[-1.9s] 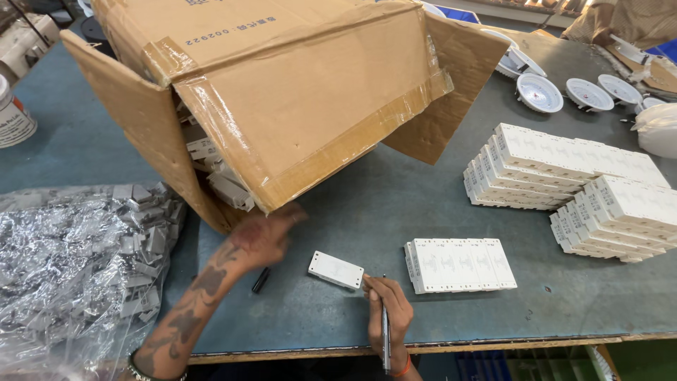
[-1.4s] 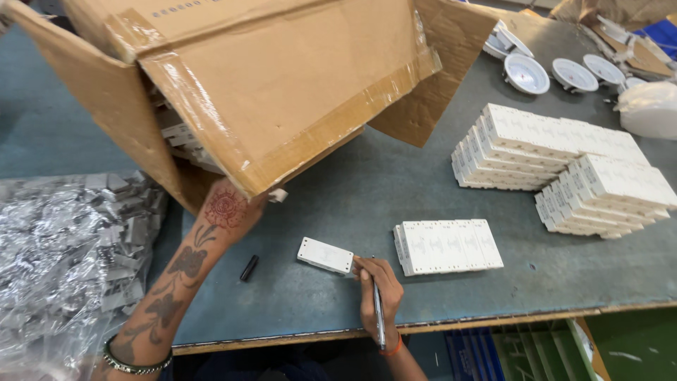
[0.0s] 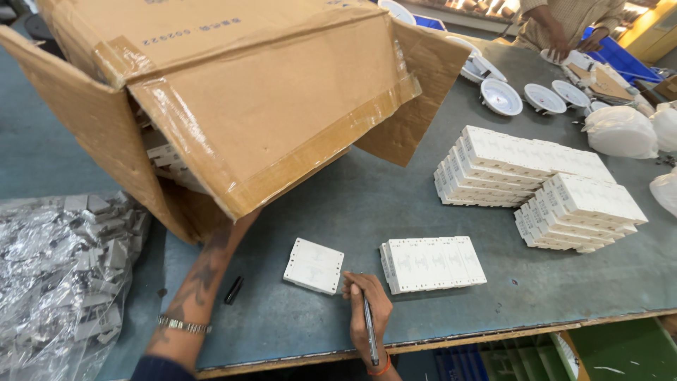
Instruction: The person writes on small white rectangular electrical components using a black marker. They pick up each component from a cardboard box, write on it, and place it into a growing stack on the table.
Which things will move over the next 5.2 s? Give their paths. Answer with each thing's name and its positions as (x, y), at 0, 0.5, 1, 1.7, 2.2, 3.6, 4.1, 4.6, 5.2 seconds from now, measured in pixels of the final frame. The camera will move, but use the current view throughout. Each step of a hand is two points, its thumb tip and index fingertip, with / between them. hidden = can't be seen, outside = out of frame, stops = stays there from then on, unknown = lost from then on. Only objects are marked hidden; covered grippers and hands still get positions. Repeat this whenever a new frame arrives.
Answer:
white rectangular electrical component: hidden (318, 204) (336, 239) (319, 261) stops
white rectangular electrical component: hidden hidden hidden hidden (286, 192) (334, 241) (320, 247) stops
white rectangular electrical component: hidden hidden hidden hidden hidden hidden hidden (347, 191) (341, 224)
left hand: (269, 186)/(266, 171) (295, 208)/(301, 191) (336, 230)/(336, 226) (260, 189)/(255, 173) (249, 207)/(247, 192) (345, 247)/(341, 232) (281, 141)/(272, 124) (324, 194)/(334, 176) (351, 216)/(348, 203)

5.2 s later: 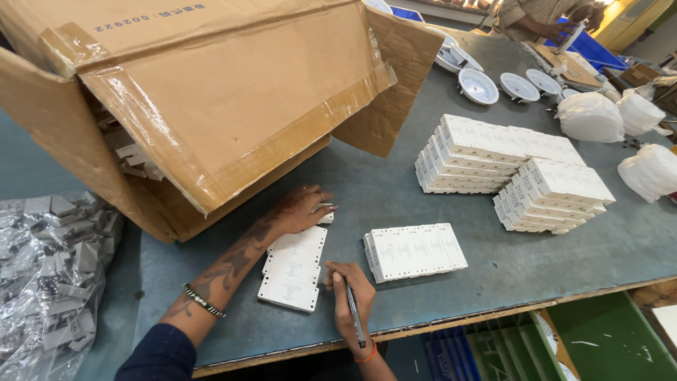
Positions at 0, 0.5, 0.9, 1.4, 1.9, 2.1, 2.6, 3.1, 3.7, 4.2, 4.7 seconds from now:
black marker pen: (354, 314) (356, 313) (351, 253) (338, 237) (358, 243) (357, 294) (334, 310) (337, 307) (329, 316) (332, 314) (334, 311)
white rectangular electrical component: (288, 294) (288, 294) (288, 294) (287, 317) stops
white rectangular electrical component: (292, 272) (292, 272) (292, 272) (290, 292) stops
white rectangular electrical component: (296, 253) (296, 253) (296, 253) (292, 270) stops
white rectangular electrical component: (324, 217) (312, 233) (302, 228) stops
left hand: (334, 208)/(330, 196) (318, 219)/(322, 213) (266, 197)/(282, 186) (273, 205)/(289, 190) (297, 253)/(289, 212) (283, 334)/(277, 274) (283, 332)/(280, 299) stops
right hand: (337, 271)/(327, 263) (338, 272)/(330, 264) (344, 228)/(339, 218) (327, 215)/(321, 207) (346, 223)/(342, 209) (338, 272)/(309, 269) (299, 322)/(299, 319) (301, 318)/(305, 317) (293, 326)/(296, 322) (296, 324)/(299, 321) (295, 320)/(301, 318)

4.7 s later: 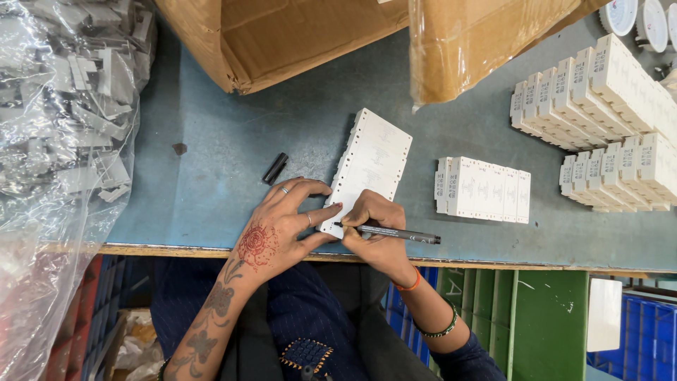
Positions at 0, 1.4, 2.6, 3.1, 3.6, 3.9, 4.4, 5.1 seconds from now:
black marker pen: (390, 232) (408, 210) (392, 206) (393, 202) (392, 202) (391, 200) (405, 190) (391, 178)
left hand: (329, 239)/(339, 207) (330, 237)/(334, 189) (331, 239)/(335, 196) (332, 239)/(335, 196) (331, 239)/(334, 195) (331, 239)/(334, 194) (334, 241)/(332, 175) (341, 244)/(336, 171)
right hand: (344, 226)/(353, 227) (366, 205)/(370, 204) (354, 203)/(359, 204) (354, 198)/(357, 197) (356, 198)/(358, 198) (354, 196)/(357, 195) (367, 187)/(368, 188) (356, 177)/(358, 177)

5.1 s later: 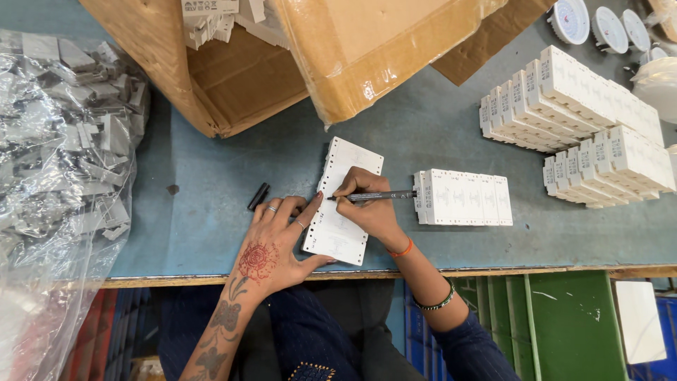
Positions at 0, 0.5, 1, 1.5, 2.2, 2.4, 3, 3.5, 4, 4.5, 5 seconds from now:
black marker pen: (373, 196) (376, 197) (377, 195) (376, 194) (381, 187) (387, 174) (378, 173) stops
left hand: (331, 263)/(319, 195) (333, 262)/(320, 195) (333, 263)/(320, 196) (333, 263)/(320, 196) (334, 261)/(318, 193) (345, 237)/(323, 172) (343, 217)/(326, 171) stops
right hand: (341, 200)/(342, 199) (343, 199)/(346, 199) (345, 196)/(345, 194) (344, 195)/(344, 194) (346, 188)/(348, 190) (353, 173)/(354, 170) (344, 176)/(345, 174) (346, 178)/(348, 177) (347, 176)/(349, 175) (347, 173)/(350, 174) (347, 170)/(349, 171)

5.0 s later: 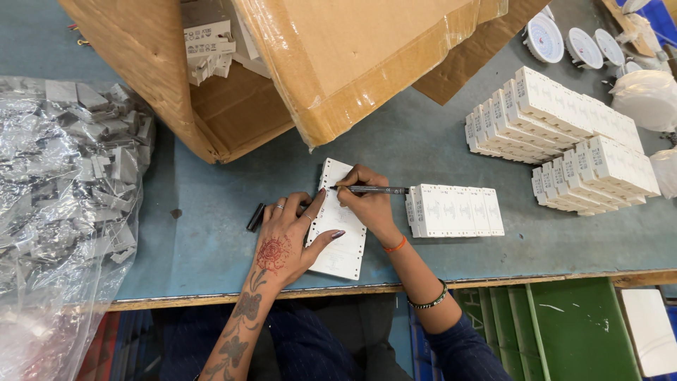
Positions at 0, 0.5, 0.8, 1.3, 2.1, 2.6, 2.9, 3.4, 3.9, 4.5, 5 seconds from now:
black marker pen: (371, 189) (381, 182) (374, 164) (368, 170) (371, 171) (370, 171) (371, 170) (373, 170) (370, 168) (386, 174) (364, 189)
white rectangular electrical component: (337, 171) (337, 171) (337, 171) (337, 171) (337, 171) (337, 171) (337, 171) (337, 171) (337, 171) (337, 171) (356, 180)
left hand: (339, 234)/(322, 193) (338, 220)/(318, 174) (335, 200)/(322, 167) (335, 204)/(322, 170) (338, 205)/(322, 171) (337, 205)/(322, 171) (337, 204)/(322, 170) (336, 205)/(322, 170) (334, 204)/(321, 171) (290, 280)/(294, 273) (335, 295)/(299, 254)
right hand: (341, 189)/(343, 189) (351, 179)/(349, 180) (345, 166)/(344, 167) (339, 175)/(341, 175) (340, 174)/(344, 176) (341, 172)/(345, 174) (340, 172)/(343, 174) (343, 170)/(345, 170) (341, 170)/(343, 170) (379, 158)/(365, 146) (366, 193)/(352, 168)

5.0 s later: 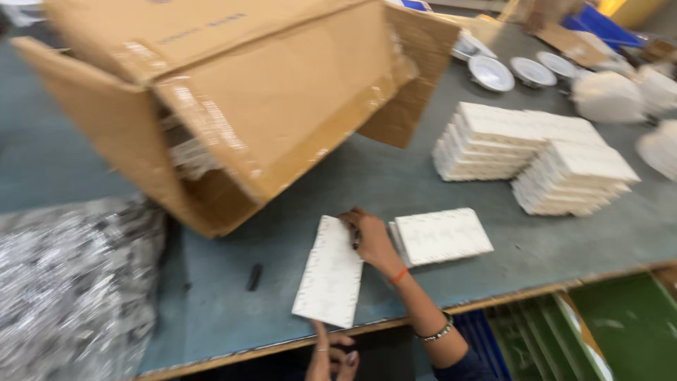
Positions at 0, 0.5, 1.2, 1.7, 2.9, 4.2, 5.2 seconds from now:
black marker pen: (354, 235) (410, 233) (488, 243) (515, 258) (371, 306) (374, 307) (390, 300)
white rectangular electrical component: (324, 309) (334, 282) (411, 241) (416, 236) stops
white rectangular electrical component: (329, 286) (351, 262) (428, 237) (434, 233) stops
white rectangular electrical component: (333, 265) (368, 243) (443, 233) (451, 230) stops
white rectangular electrical component: (337, 244) (379, 226) (455, 231) (466, 228) stops
white rectangular electrical component: (336, 226) (386, 209) (468, 228) (481, 225) stops
white rectangular electrical component: hidden hidden hidden hidden hidden (295, 228) (320, 278)
left hand: (351, 346)/(309, 310) (349, 341)/(306, 280) (428, 292)/(393, 228) (400, 270)/(366, 235) (228, 159)/(204, 129) (276, 216)/(285, 230) (258, 184)/(265, 183)
right hand: (357, 238)/(339, 219) (403, 232)/(397, 201) (485, 234)/(476, 221) (510, 228)/(501, 214) (347, 279)/(337, 271) (350, 278)/(341, 272) (364, 271)/(356, 264)

